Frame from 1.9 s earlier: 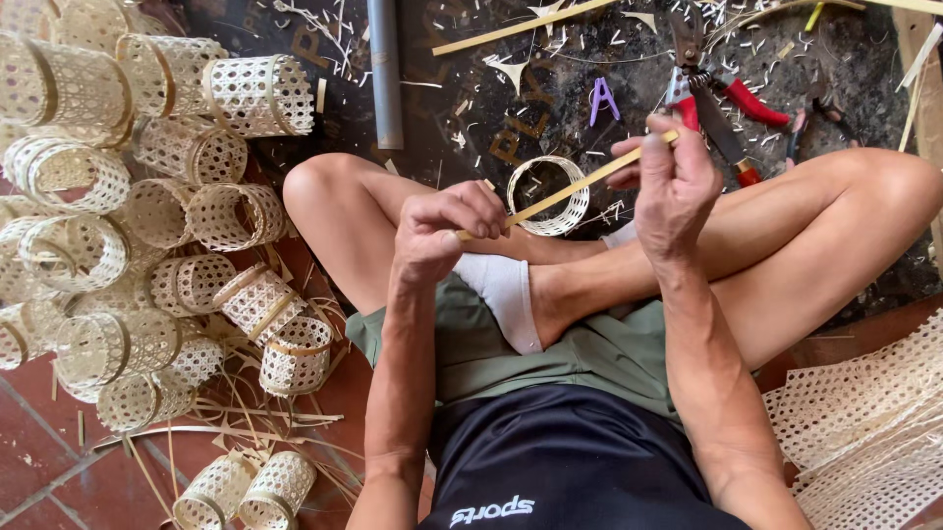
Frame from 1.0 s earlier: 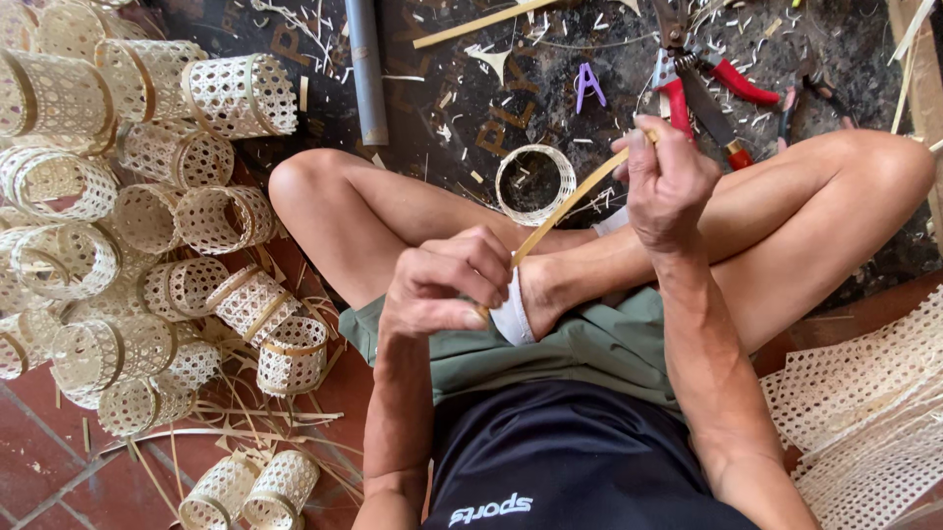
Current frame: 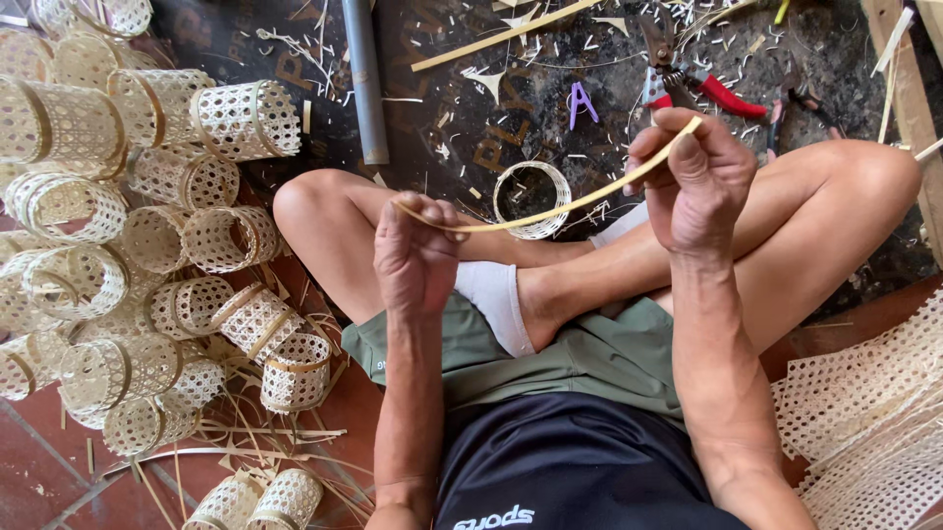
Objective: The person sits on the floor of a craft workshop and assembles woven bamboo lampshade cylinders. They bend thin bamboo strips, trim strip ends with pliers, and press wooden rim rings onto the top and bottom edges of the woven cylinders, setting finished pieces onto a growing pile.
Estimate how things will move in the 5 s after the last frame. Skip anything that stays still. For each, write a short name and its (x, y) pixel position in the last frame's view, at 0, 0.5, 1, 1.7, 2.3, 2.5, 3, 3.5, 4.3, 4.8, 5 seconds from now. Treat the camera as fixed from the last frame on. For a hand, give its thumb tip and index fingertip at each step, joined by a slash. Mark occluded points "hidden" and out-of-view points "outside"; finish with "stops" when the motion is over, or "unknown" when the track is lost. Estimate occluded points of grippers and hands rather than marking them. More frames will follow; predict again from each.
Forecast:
thin bamboo strip: (548, 215) (375, 197) (450, 194) (549, 117) (470, 178) (502, 149) (533, 156) (524, 190) (513, 214) (516, 237) (496, 172)
small black and pink pliers: (794, 100) (794, 100) (794, 100) (794, 100) (791, 64) (683, 116) (575, 193) (562, 213) (553, 242) (559, 260) (660, 212)
left hand: (387, 206)/(413, 204) (290, 282)/(304, 259) (445, 209)/(448, 189) (540, 122)/(553, 113) (459, 178)/(468, 162) (496, 163)/(506, 146) (526, 165)/(532, 152) (522, 202)/(523, 193) (507, 231)/(500, 211) (517, 250)/(506, 238) (365, 218)/(371, 190)
right hand: (690, 137)/(662, 121) (677, 105)/(687, 94) (706, 169)/(715, 159) (762, 117)/(798, 87) (772, 98)/(776, 103) (684, 170)/(671, 143) (594, 213)/(596, 153) (563, 251)/(562, 198) (563, 265)/(565, 210) (556, 289)/(553, 249) (619, 236)/(636, 209)

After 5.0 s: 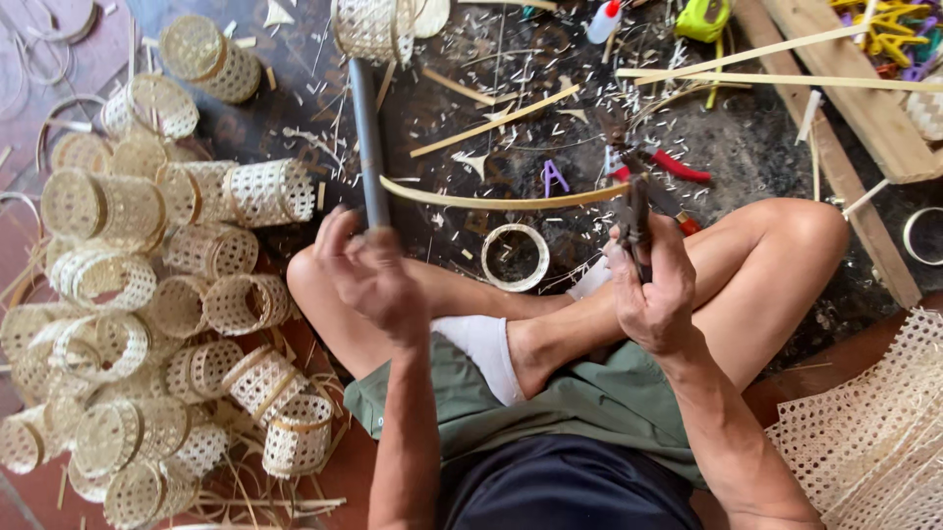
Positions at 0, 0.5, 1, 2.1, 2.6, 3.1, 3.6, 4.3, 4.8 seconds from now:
thin bamboo strip: (504, 203) (435, 192) (362, 157) (537, 247) (531, 233) (528, 265) (427, 241) (502, 275) (557, 270)
small black and pink pliers: (638, 224) (567, 245) (559, 267) (569, 265) (559, 255) (557, 284) (688, 119) (696, 160) (696, 160)
left hand: (402, 236)/(407, 216) (270, 205)/(284, 152) (331, 116)/(344, 86) (532, 257)/(531, 250) (530, 239)/(526, 235) (529, 278)/(517, 266) (370, 235)/(384, 231) (374, 299)/(392, 300) (428, 280)/(444, 281)
right hand: (610, 250)/(621, 226) (549, 268)/(552, 253) (561, 291)/(551, 267) (574, 304)/(568, 270) (567, 274)/(573, 231) (563, 315)/(555, 277) (714, 156)/(713, 139) (632, 231)/(617, 206) (684, 259)/(654, 244)

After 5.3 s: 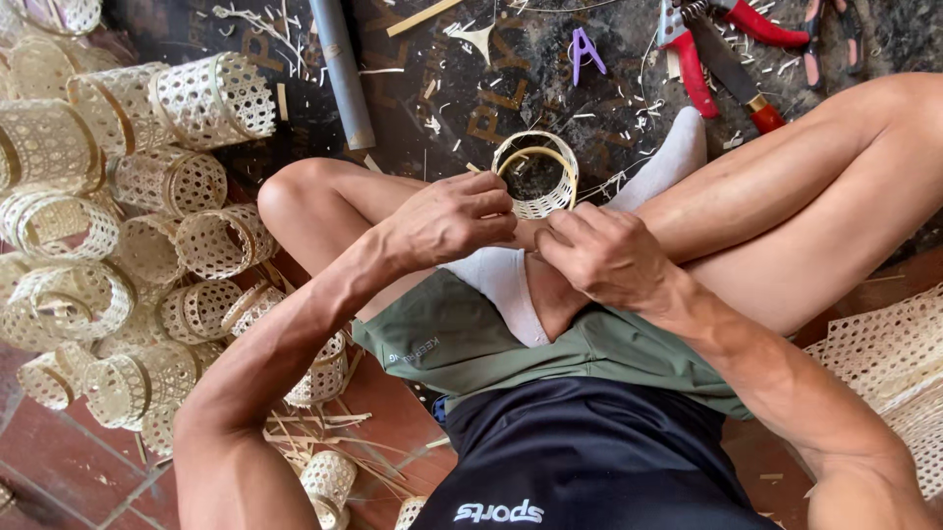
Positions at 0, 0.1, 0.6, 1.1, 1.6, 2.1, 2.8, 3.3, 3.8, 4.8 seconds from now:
thin bamboo strip: (536, 150) (535, 144) (534, 132) (535, 139) (537, 128) (527, 129) (518, 126) (508, 123) stops
woven bamboo cylinder: (535, 175) (535, 175) (533, 172) (536, 170) (538, 167) (529, 169) (521, 162) (519, 157) stops
left hand: (504, 245)/(507, 228) (498, 237)/(501, 222) (496, 223)/(499, 208) (498, 232)/(511, 216) (509, 225)/(523, 201) (512, 218)/(507, 215) (508, 218)/(501, 212) (504, 217)/(491, 211) (504, 217)/(494, 208) (496, 210)/(503, 184)
right hand: (555, 254)/(555, 243) (541, 247)/(545, 238) (539, 239)/(544, 233) (546, 247)/(550, 238) (548, 238)/(549, 229) (551, 228)/(547, 217) (544, 206)/(534, 198) (542, 193)/(537, 197) (539, 198)/(536, 196) (561, 167)/(550, 163)

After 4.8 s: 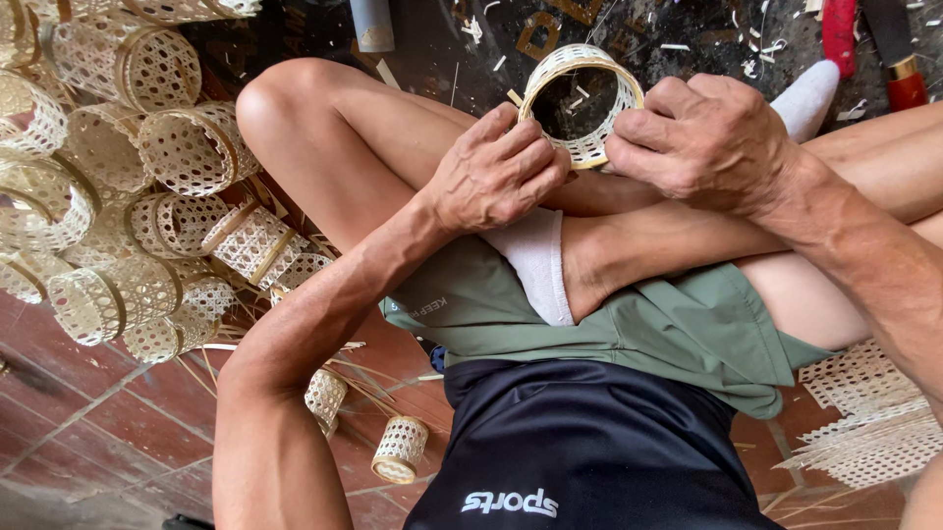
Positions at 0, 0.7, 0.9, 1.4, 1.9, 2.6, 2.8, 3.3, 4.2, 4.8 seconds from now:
thin bamboo strip: (584, 62) (575, 69) (573, 72) (575, 69) (581, 74) (578, 47) (591, 91) (591, 338) (661, 364) (692, 359)
woven bamboo cylinder: (582, 106) (575, 96) (573, 95) (574, 95) (579, 96) (578, 95) (587, 165) (585, 372) (650, 391) (672, 378)
left hand: (545, 184)/(560, 154) (549, 177)/(548, 160) (549, 178)/(547, 163) (555, 173)/(558, 160) (568, 173)/(593, 138) (572, 160)/(592, 132) (569, 180)/(579, 151) (561, 349)/(570, 315) (627, 353)/(648, 321) (670, 366)/(681, 346)
right hand: (641, 143)/(629, 137) (621, 143)/(651, 142) (614, 141)/(649, 143) (628, 144)/(645, 140) (624, 156)/(644, 151) (624, 138)/(627, 132) (629, 172)/(621, 139) (645, 352)/(630, 314) (717, 386)/(713, 354) (734, 366)/(727, 339)

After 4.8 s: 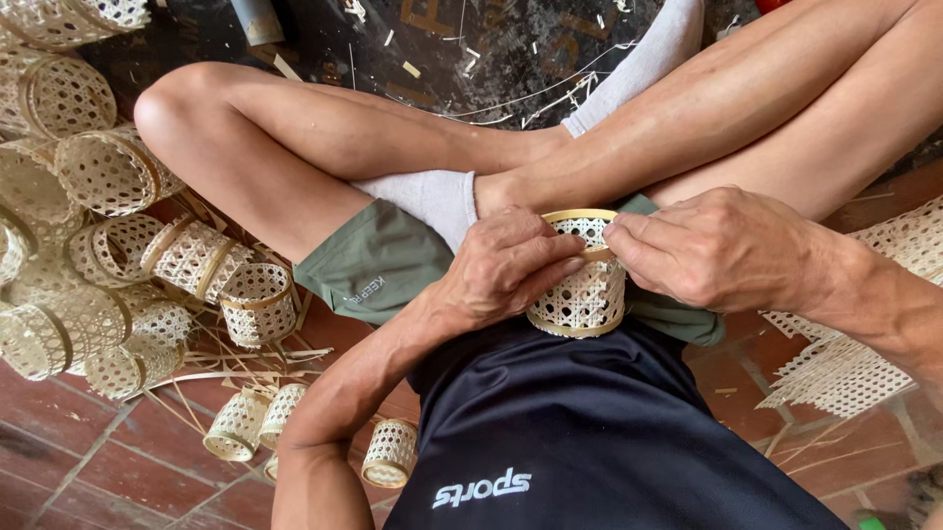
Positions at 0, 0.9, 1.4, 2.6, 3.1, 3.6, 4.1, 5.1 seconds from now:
thin bamboo strip: (592, 255) (585, 262) (569, 233) (589, 300) (586, 279) (605, 213) (529, 91) outside
woven bamboo cylinder: (578, 277) (574, 285) (553, 257) (599, 314) (582, 274) (542, 228) (480, 146) (475, 24)
left hand: (575, 266)/(576, 241) (559, 271)/(567, 240) (552, 248)/(554, 220) (592, 388)/(574, 278) (603, 339)/(574, 262) (478, 267)/(433, 190) (501, 210)/(479, 194) (425, 29)/(424, 18)
right hand: (634, 255)/(620, 227) (624, 265)/(623, 253) (603, 232)/(593, 209) (581, 363)/(593, 365) (578, 331)/(570, 324) (617, 254)/(598, 235) (564, 146)/(558, 125) outside

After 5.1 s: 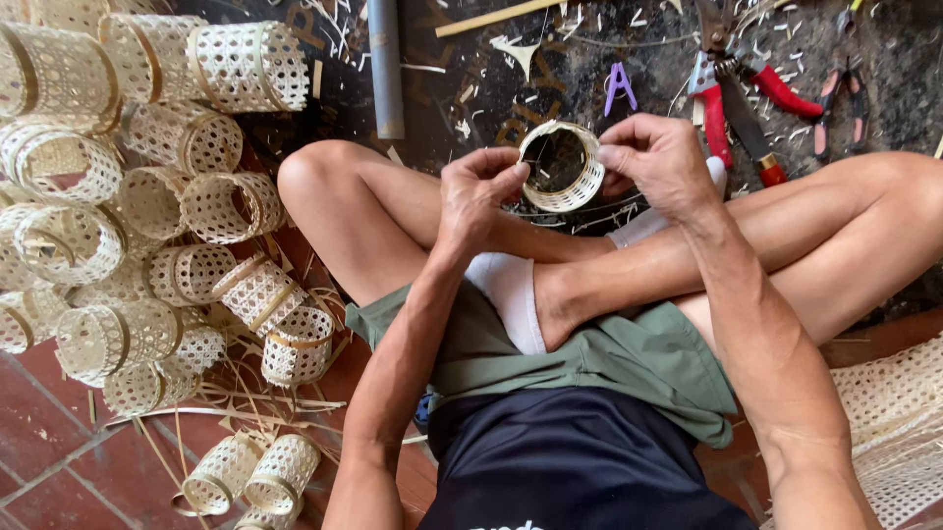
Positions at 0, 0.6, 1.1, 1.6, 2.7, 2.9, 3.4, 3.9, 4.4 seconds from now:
woven bamboo cylinder: (560, 166) outside outside stops
woven bamboo cylinder: hidden outside outside outside (563, 97) (581, 131) (565, 174) stops
thin bamboo strip: (498, 16) (498, 16) (498, 16) outside (675, 36) (674, 34) (543, 175) (593, 208) (569, 301)
left hand: (523, 163)/(521, 155) (399, 123)/(396, 105) outside outside (505, 130)/(507, 110) (522, 124)/(531, 109) (439, 137)/(456, 110) (414, 185)/(436, 186) (505, 274)/(539, 269)
right hand: (601, 148)/(599, 143) outside outside outside (731, 141)/(721, 117) (725, 150)/(716, 120) (660, 196)/(655, 188) (740, 167)/(738, 148) (656, 188)/(639, 187)

